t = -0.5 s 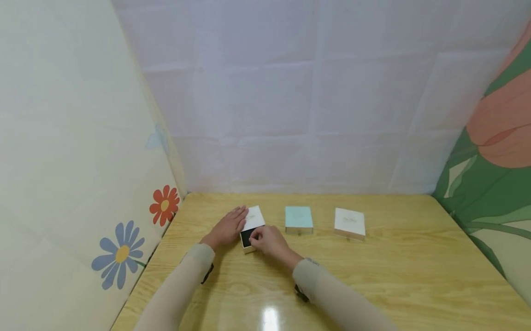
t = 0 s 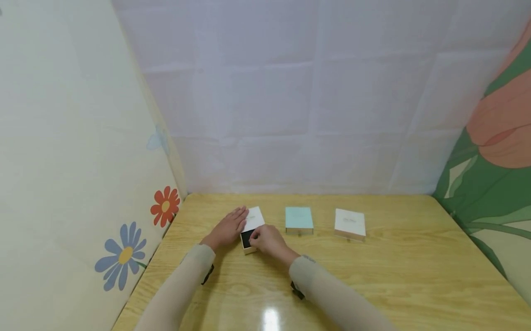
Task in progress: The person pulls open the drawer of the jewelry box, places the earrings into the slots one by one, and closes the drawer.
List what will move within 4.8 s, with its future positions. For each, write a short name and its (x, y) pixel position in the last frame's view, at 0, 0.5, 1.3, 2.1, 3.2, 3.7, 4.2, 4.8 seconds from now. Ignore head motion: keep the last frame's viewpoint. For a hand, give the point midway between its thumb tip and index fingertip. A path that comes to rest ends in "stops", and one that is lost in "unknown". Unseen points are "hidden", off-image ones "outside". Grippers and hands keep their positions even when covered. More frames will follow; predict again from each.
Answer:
right hand: (254, 245) (256, 245) (255, 245) (256, 246) (256, 246) (256, 244) (264, 258) (261, 260)

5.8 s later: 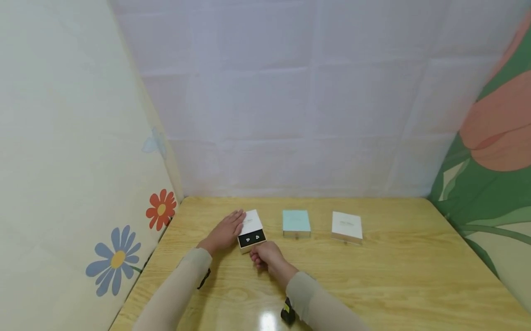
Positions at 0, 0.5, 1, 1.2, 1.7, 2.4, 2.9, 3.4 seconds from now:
right hand: (254, 258) (254, 256) (253, 253) (252, 250) (252, 246) stops

